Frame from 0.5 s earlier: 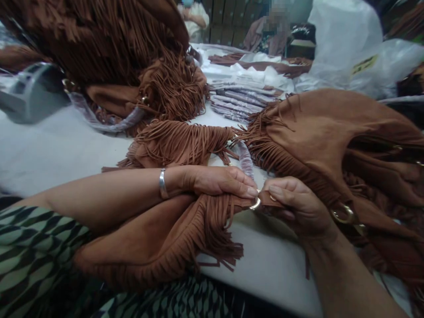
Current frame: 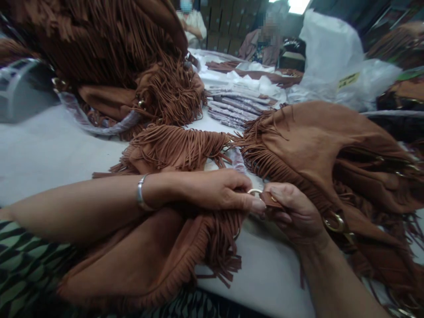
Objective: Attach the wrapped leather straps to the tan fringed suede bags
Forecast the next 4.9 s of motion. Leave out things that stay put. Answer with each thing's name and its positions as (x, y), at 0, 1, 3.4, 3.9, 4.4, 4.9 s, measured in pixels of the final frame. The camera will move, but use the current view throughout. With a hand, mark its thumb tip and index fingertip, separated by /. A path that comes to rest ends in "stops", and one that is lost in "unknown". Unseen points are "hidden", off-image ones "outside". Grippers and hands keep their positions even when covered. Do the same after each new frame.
tan fringed suede bag: (156, 238) (157, 239) (102, 53) (87, 6) (142, 37) (119, 26)
plastic-wrapped leather strap: (238, 162) (236, 162) outside stops
tan fringed suede bag: (311, 150) (311, 150) (311, 150) (311, 150) (306, 153) (305, 157)
left hand: (275, 214)/(247, 209) (251, 229)/(254, 208) (129, 46)/outside (161, 21)/outside (211, 86)/(215, 65) (299, 156)/(311, 151)

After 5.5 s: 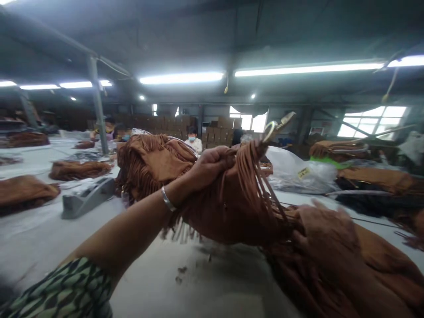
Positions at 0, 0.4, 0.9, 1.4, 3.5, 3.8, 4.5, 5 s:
tan fringed suede bag: (229, 208) (179, 277) (201, 273) (202, 255) outside (200, 311) (199, 284) outside
plastic-wrapped leather strap: hidden hidden hidden (234, 203) (289, 297) (278, 281) (273, 270) (276, 287)
left hand: (241, 161)/(237, 164) (217, 211)/(216, 213) (224, 232)/(222, 235) (224, 225)/(223, 227) (273, 267)/(261, 258) (237, 218)/(233, 218) (250, 220)/(248, 222) (247, 234)/(245, 227)
right hand: (299, 231)/(299, 224) outside (249, 206)/(250, 207) (235, 195)/(237, 193) (256, 212)/(252, 217) (248, 223)/(246, 227) (249, 215)/(246, 215) (244, 224)/(246, 230)

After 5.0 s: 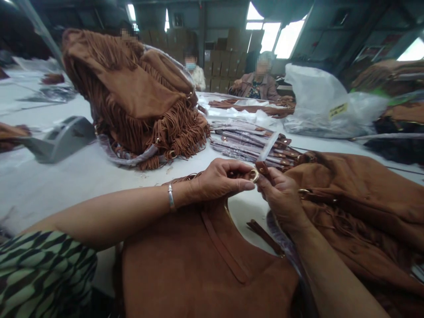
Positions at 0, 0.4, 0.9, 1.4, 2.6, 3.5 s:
tan fringed suede bag: (192, 269) (184, 256) (181, 242) (181, 248) (182, 249) (180, 251)
plastic-wrapped leather strap: (285, 243) (269, 238) (269, 229) (270, 233) stops
left hand: (261, 190)/(257, 178) (247, 195)/(239, 180) (243, 188)/(242, 175) (241, 190)/(242, 180) (241, 194)/(242, 183) (241, 199)/(236, 189)
right hand: (254, 174)/(255, 179) (239, 180)/(241, 183) (259, 166)/(252, 172) (247, 178)/(250, 178) (245, 184)/(247, 182) (246, 183)/(252, 190)

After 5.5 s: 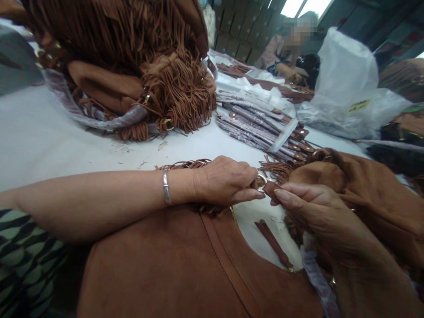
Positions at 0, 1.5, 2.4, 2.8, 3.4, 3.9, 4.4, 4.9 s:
tan fringed suede bag: (176, 269) (179, 251) (239, 305) (236, 289) (244, 300) outside (202, 313) (186, 276)
plastic-wrapped leather strap: hidden (333, 235) (360, 266) (379, 247) outside (388, 233) (380, 224) (339, 213)
left hand: (262, 196)/(249, 185) (247, 166)/(242, 163) (383, 290)/(368, 298) (351, 259)/(332, 253) outside/(344, 311) outside/(376, 280) (349, 283)/(321, 269) (290, 261)/(275, 259)

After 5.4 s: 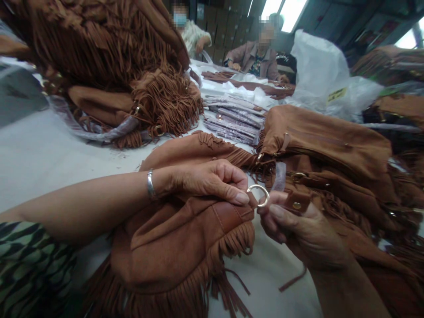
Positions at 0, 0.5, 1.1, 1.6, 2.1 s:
tan fringed suede bag: (179, 225) (186, 232) (179, 233) (178, 234) (179, 228)
plastic-wrapped leather strap: (280, 177) (295, 182) (289, 181) (285, 193) (281, 188)
left hand: (248, 203)/(241, 203) (260, 232)/(244, 209) (258, 222)/(240, 207) (249, 253)/(235, 234) (247, 238)/(240, 230)
right hand: (267, 202)/(263, 213) (267, 207)/(282, 233) (270, 211)/(281, 235) (255, 230)/(265, 250) (250, 209)/(260, 229)

